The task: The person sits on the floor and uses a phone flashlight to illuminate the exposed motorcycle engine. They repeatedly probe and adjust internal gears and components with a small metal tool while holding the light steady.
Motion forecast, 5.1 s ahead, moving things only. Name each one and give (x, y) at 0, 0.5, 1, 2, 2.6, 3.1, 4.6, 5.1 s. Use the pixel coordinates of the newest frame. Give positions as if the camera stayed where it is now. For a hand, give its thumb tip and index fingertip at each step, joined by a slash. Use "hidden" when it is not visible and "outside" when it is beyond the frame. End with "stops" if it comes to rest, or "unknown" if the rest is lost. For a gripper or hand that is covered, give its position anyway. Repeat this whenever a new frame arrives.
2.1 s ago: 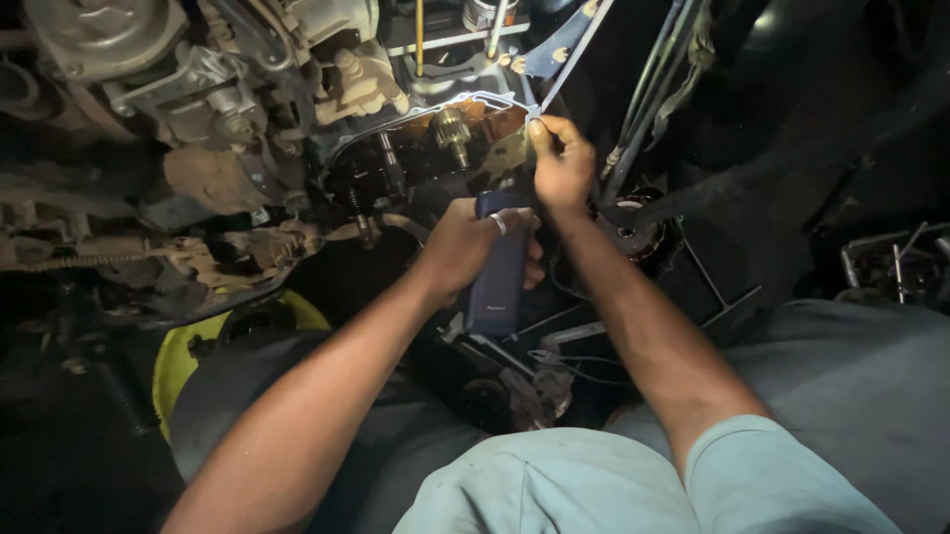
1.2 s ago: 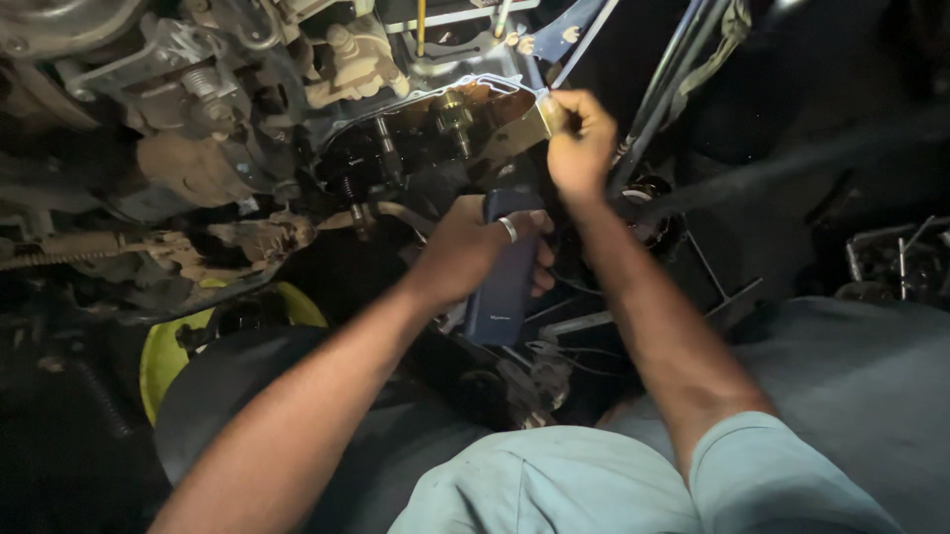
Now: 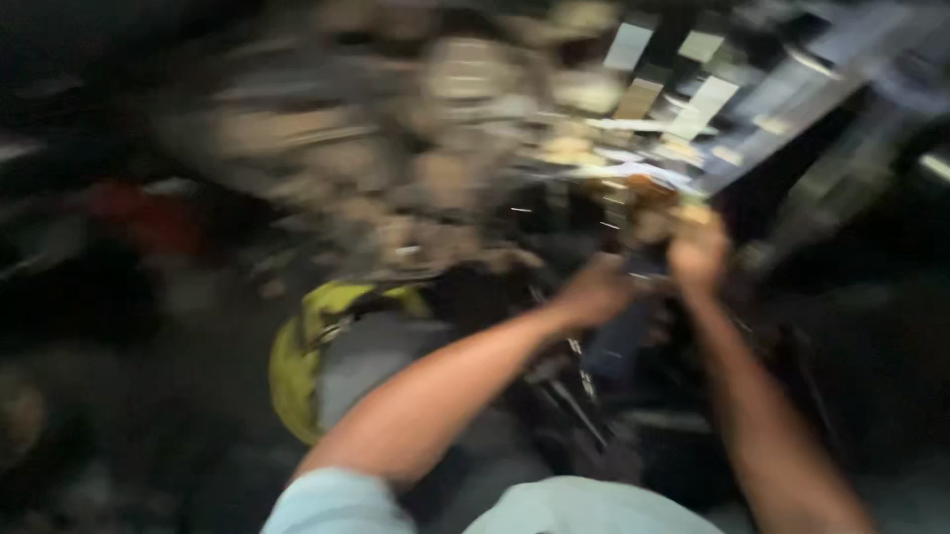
dark blue phone with flashlight: (620, 326) (652, 332) (644, 335) (647, 343) (644, 343) (645, 345) (632, 338) (637, 338)
left hand: (662, 279)/(666, 274) (691, 292)/(696, 311) (682, 297)/(690, 317) (693, 310)/(689, 325) (688, 308)/(685, 325) (690, 314)/(689, 327) (679, 310)/(677, 323) (682, 309)/(679, 325)
right hand: (684, 181)/(683, 179) (704, 200)/(685, 210) (698, 209)/(686, 213) (696, 214)/(689, 218) (694, 210)/(681, 218) (685, 217)/(680, 220) (683, 213)/(672, 226) (687, 214)/(680, 225)

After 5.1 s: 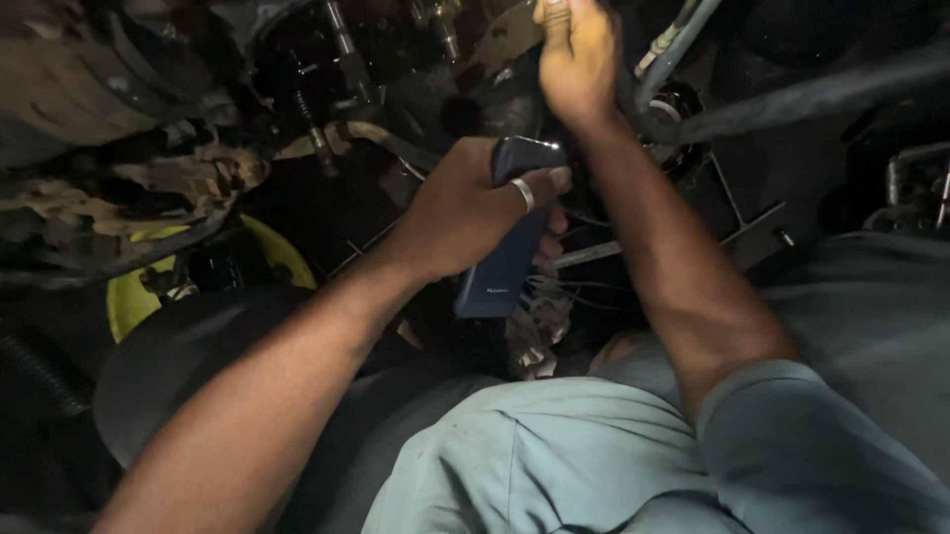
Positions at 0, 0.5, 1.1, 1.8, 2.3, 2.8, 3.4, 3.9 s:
right hand: outside/(546, 12) outside/(528, 13) outside/(528, 22) outside/(528, 16) outside/(531, 16) outside/(531, 9) outside outside

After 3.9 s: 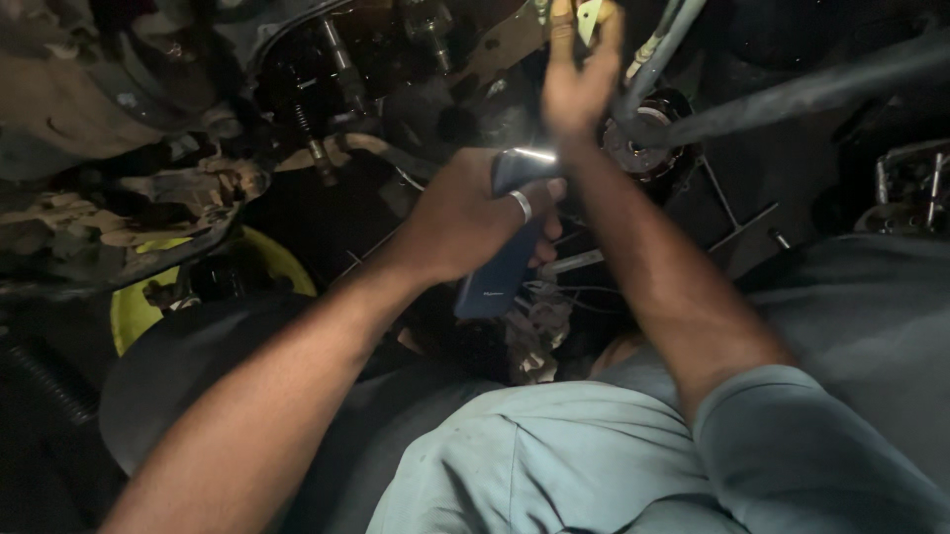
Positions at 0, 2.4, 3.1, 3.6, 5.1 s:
dark blue phone with flashlight: (509, 239) (491, 240) (527, 150) (519, 162) (511, 179)
left hand: (554, 186)/(554, 194) (551, 190)/(544, 210) (566, 83)/(578, 92) (555, 96)/(562, 110) (557, 121)/(553, 130)
right hand: (560, 3)/outside outside (549, 7)/(537, 24) outside/(543, 13) (555, 1)/(549, 7)

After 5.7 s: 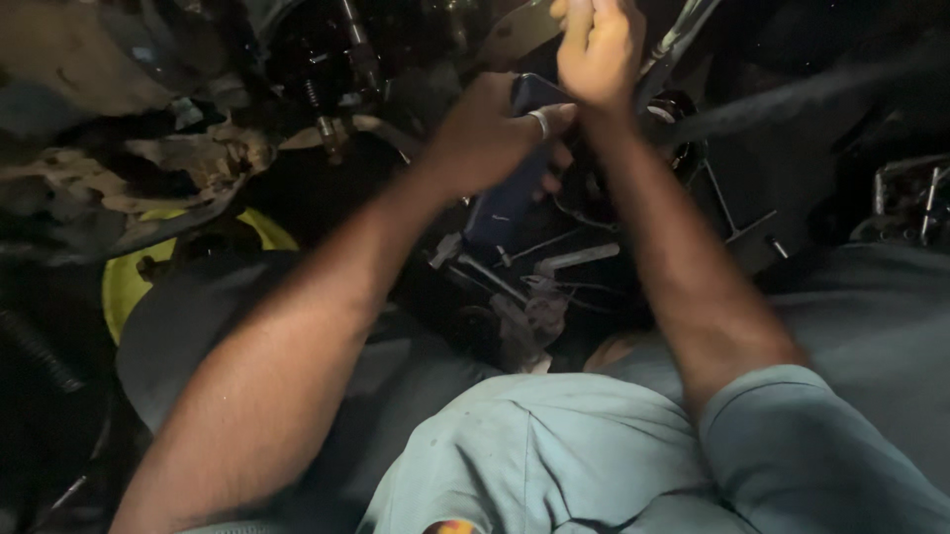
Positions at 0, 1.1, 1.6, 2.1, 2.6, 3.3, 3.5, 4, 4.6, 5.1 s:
dark blue phone with flashlight: (518, 168) (517, 175) (513, 170) (511, 175) (509, 179) (513, 183) (514, 187) (507, 185) (499, 193) (499, 198)
left hand: (571, 110)/(567, 118) (571, 122)/(567, 129) (560, 115)/(557, 123) (560, 123)/(557, 136) (559, 125)/(556, 135) (567, 132)/(559, 147) (569, 134)/(561, 147) (565, 137)/(557, 154) (557, 137)/(553, 150) (556, 145)/(552, 155)
right hand: outside/(562, 2) outside outside/(551, 11) outside outside outside/(576, 5) outside outside stops

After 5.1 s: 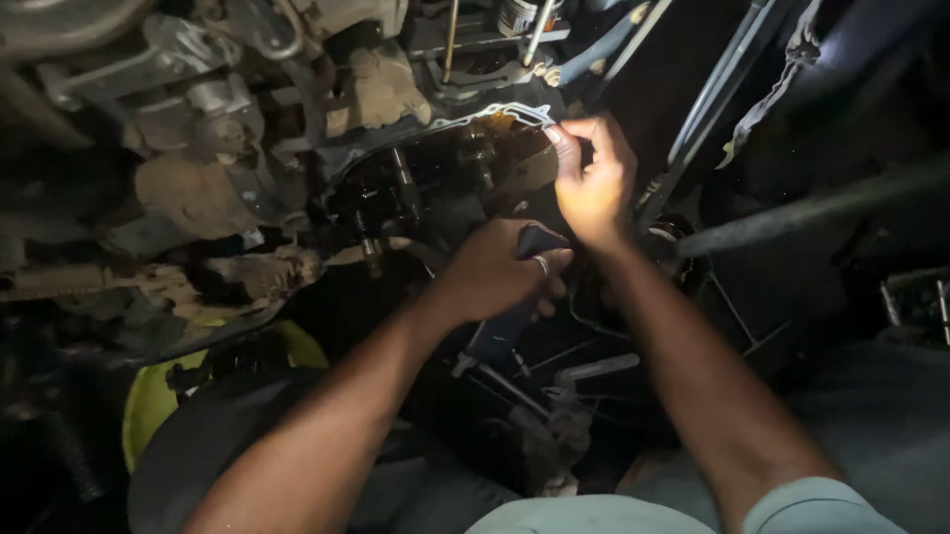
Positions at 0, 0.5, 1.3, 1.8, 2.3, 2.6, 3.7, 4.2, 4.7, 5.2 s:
dark blue phone with flashlight: (517, 301) (519, 299) (514, 299) (507, 305) (501, 308) (483, 309) (398, 339) (398, 352) (393, 353) (535, 304)
left hand: (564, 256)/(561, 265) (569, 260)/(569, 269) (560, 254)/(557, 263) (555, 262)/(553, 264) (547, 263)/(549, 269) (526, 262)/(532, 269) (398, 270)/(420, 276) (402, 288)/(423, 288) (396, 287)/(414, 289) (562, 248)/(566, 262)
right hand: (560, 132)/(571, 134) (561, 127)/(570, 130) (554, 119)/(565, 119) (545, 122)/(557, 120) (515, 120)/(522, 115) (499, 127)/(499, 125) (384, 167)/(375, 169) (366, 200)/(348, 194) (359, 197)/(368, 185) (569, 154)/(571, 142)

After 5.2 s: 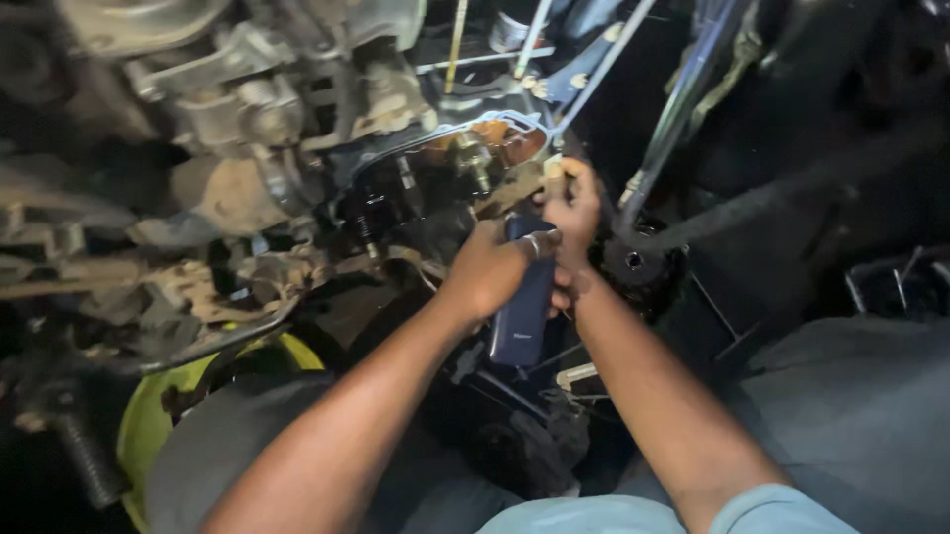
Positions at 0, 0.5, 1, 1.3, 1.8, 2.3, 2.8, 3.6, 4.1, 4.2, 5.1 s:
small thin metal blade tool: hidden (535, 192) (515, 193) (515, 194) (515, 195) (516, 199) (523, 198) (534, 188) (534, 191) (535, 190) (540, 183)
left hand: (548, 238)/(552, 252) (552, 227)/(557, 244) (546, 232)/(557, 253) (547, 232)/(557, 255) (551, 237)/(561, 259) (555, 239)/(562, 260) (561, 240)/(565, 256) (556, 249)/(556, 262) (554, 251)/(555, 264) (555, 250)/(556, 263) (555, 258)/(559, 267)
right hand: (550, 158)/(551, 148) (533, 161)/(530, 154) (528, 160)/(507, 163) (532, 161)/(512, 163) (533, 161)/(514, 165) (534, 161)/(517, 168) (531, 163)/(517, 172) (537, 167)/(529, 173) (534, 161)/(524, 167) (534, 159)/(524, 166) (544, 151)/(540, 147)

